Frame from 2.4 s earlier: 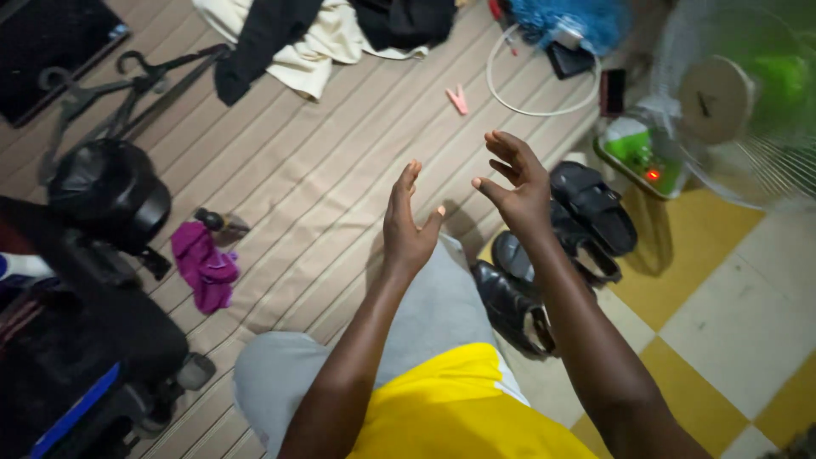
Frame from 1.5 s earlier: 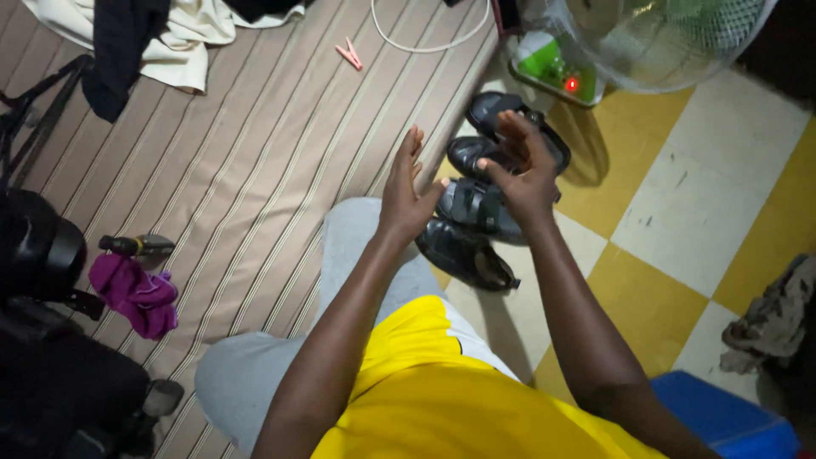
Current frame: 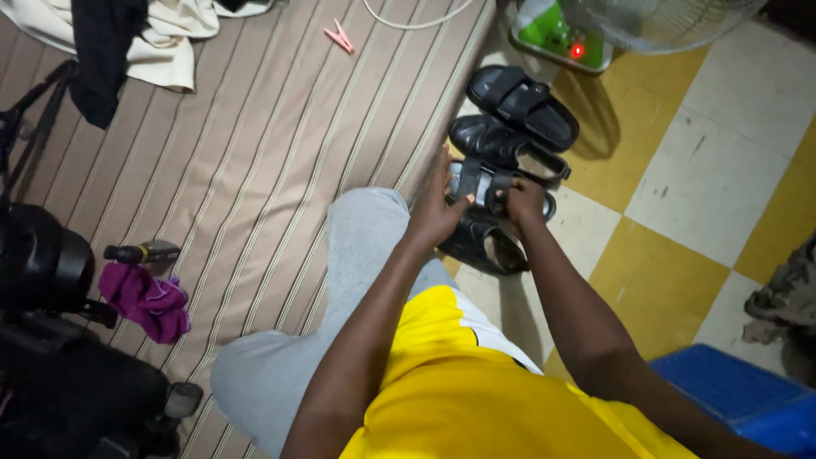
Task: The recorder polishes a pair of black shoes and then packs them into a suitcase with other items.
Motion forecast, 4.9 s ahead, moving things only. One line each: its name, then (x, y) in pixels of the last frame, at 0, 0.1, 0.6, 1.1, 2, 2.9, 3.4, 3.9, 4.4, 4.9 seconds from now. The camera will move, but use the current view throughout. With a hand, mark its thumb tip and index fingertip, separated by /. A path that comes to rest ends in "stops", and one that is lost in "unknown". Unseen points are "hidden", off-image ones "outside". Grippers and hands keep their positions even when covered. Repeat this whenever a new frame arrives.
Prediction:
black two-strap sandal: (495, 189) (496, 188) (497, 161) (495, 145) (479, 148) (486, 186) (484, 191) (475, 200) stops
black leather shoe: (485, 245) (485, 245) (485, 245) (485, 245) (485, 245) (485, 245) (485, 245) (485, 245) (468, 237) (481, 209)
left hand: (471, 198)/(441, 143) (467, 197)/(436, 141) (456, 174)/(425, 122) (454, 150)/(435, 108) (460, 146)/(452, 121) (455, 177)/(450, 151) stops
right hand: (499, 192)/(499, 183) (510, 189)/(507, 182) (505, 156)/(512, 158) (497, 150)/(511, 135) (500, 151)/(503, 132) (497, 183)/(504, 171) (492, 182)/(499, 172) (478, 236)/(486, 242) (479, 228)/(474, 224) (488, 195)/(491, 196)

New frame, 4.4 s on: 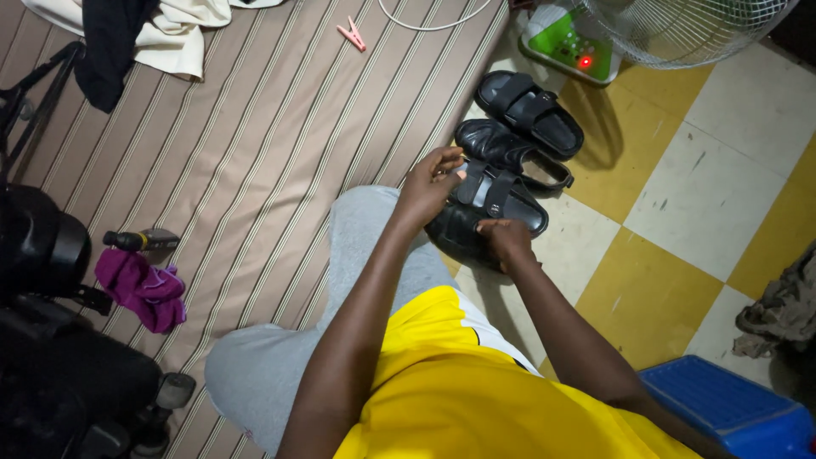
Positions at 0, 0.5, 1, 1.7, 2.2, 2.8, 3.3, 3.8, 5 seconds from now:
black leather shoe: (469, 238) (484, 211) (493, 181) (464, 129) (425, 102) (420, 98) (436, 99) (418, 101) (207, 122)
left hand: (462, 175)/(459, 149) (462, 172)/(458, 147) (453, 161)/(451, 134) (413, 135)/(404, 114) (404, 139)/(366, 107) (433, 166)/(377, 104) (435, 167)/(389, 113) (418, 162)/(390, 124) (301, 162)/(303, 152)
right hand: (481, 229)/(477, 226) (493, 196)/(495, 198) (508, 157)/(509, 160) (490, 125)/(496, 103) (477, 87)/(476, 73) (474, 84)/(468, 70) (496, 102)/(499, 89) (481, 107)/(480, 95) (315, 122)/(307, 102)

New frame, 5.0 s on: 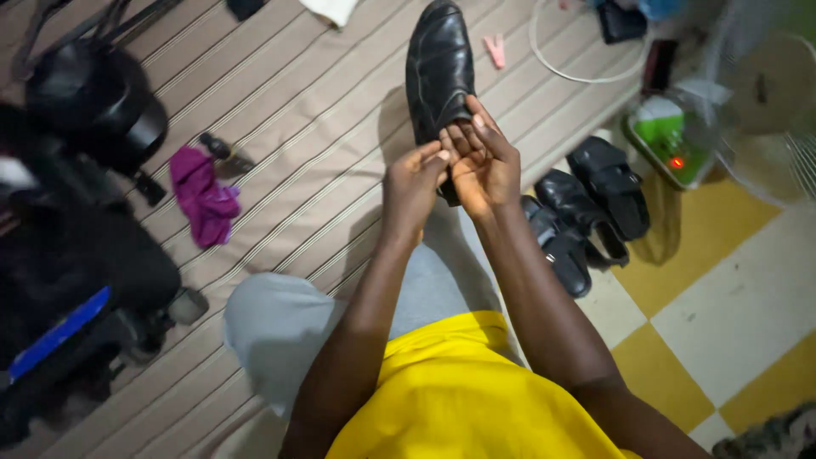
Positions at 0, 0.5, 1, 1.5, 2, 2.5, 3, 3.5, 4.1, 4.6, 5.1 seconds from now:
black leather shoe: (441, 89) (335, 97) (265, 111) (197, 122) (226, 111) (316, 95) (478, 101) (565, 123) (627, 100) (643, 55) (657, 9)
red shoe polishing brush: (660, 62) (660, 62) (660, 62) (660, 62) (660, 62) (660, 62) (660, 62) (660, 62) (660, 62) (695, 75) (685, 70)
left hand: (444, 152)/(443, 143) (358, 140)/(367, 147) (307, 161)/(311, 165) (230, 161)/(220, 138) (258, 155)/(256, 147) (338, 152)/(320, 112) (476, 162)/(462, 115) (548, 174)/(545, 134) (610, 142)/(603, 108) (626, 82)/(629, 57) (641, 30)/(642, 10)
right hand: (478, 123)/(469, 101) (386, 133)/(371, 108) (337, 142)/(299, 131) (325, 162)/(287, 155) (366, 135)/(337, 124) (445, 109)/(419, 88) (594, 122)/(571, 95) (695, 142)/(678, 117) (727, 117)/(721, 100) (692, 75)/(722, 68) (691, 73)/(720, 46)

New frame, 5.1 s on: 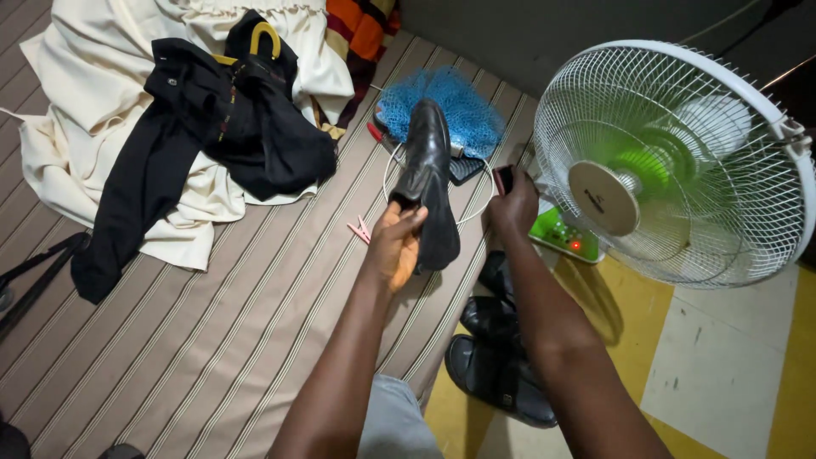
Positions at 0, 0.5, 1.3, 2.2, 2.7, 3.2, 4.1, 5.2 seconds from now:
black leather shoe: (427, 186) (426, 178) (436, 270) (436, 397) (424, 414) (416, 399) (423, 385) (410, 397)
red shoe polishing brush: (504, 181) (513, 177) (513, 217) (513, 342) (511, 286) (470, 325) (534, 291) (453, 303)
left hand: (421, 212)/(419, 186) (425, 209)/(419, 179) (401, 311)/(418, 293) outside/(473, 458) outside outside/(465, 451) (455, 443)/(438, 433) (386, 431)/(417, 375)
right hand: (505, 191)/(514, 164) (503, 186)/(524, 167) (496, 266)/(522, 220) outside/(544, 441) (526, 404)/(514, 416) outside (532, 387)/(558, 366) (447, 422)/(459, 398)

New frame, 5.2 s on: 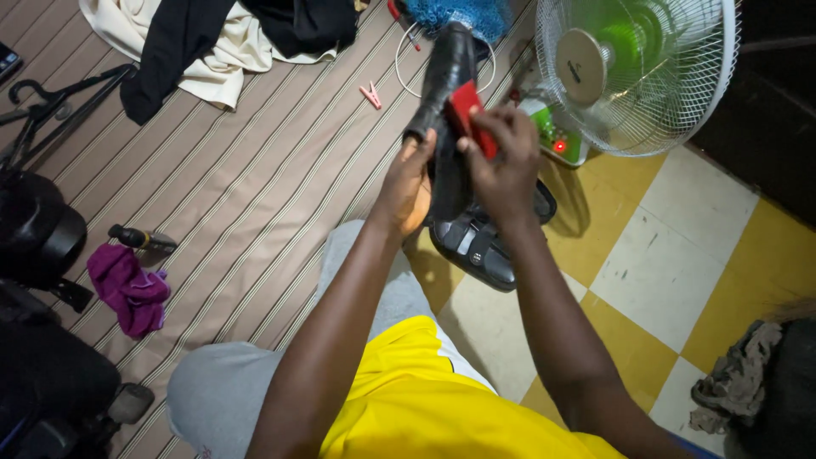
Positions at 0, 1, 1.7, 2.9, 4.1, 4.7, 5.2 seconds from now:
black leather shoe: (444, 121) (401, 115) (401, 122) (391, 97) (384, 130) (371, 122) (341, 122)
red shoe polishing brush: (472, 120) (480, 160) (481, 175) (467, 95) (462, 141) (447, 127) (447, 127)
left hand: (428, 131)/(448, 118) (414, 131)/(400, 98) (393, 132)/(391, 101) (382, 91)/(378, 75) (380, 141)/(373, 113) (390, 126)/(387, 108) (373, 117)/(368, 112)
right hand: (465, 143)/(477, 112) (462, 182)/(493, 151) (467, 195)/(486, 168) (457, 127)/(473, 88) (461, 140)/(467, 143) (451, 139)/(452, 130) (438, 156)/(440, 108)

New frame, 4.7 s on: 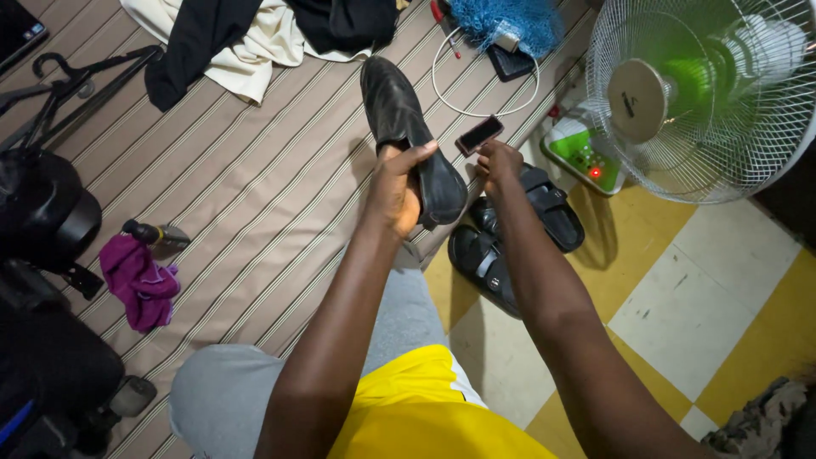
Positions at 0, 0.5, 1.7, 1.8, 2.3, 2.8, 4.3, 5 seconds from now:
black leather shoe: (408, 138) (375, 134) (377, 136) (372, 140) (329, 163) (265, 191) outside outside
left hand: (428, 145)/(426, 123) (411, 133)/(405, 125) (349, 168)/(357, 138) (301, 173)/(289, 151) (242, 229)/(196, 176) (185, 261)/(122, 224) outside outside
right hand: (483, 150)/(485, 140) (472, 176)/(480, 125) (436, 163)/(443, 125) (436, 162)/(441, 125) (411, 170)/(407, 131) (344, 189)/(337, 140) outside outside

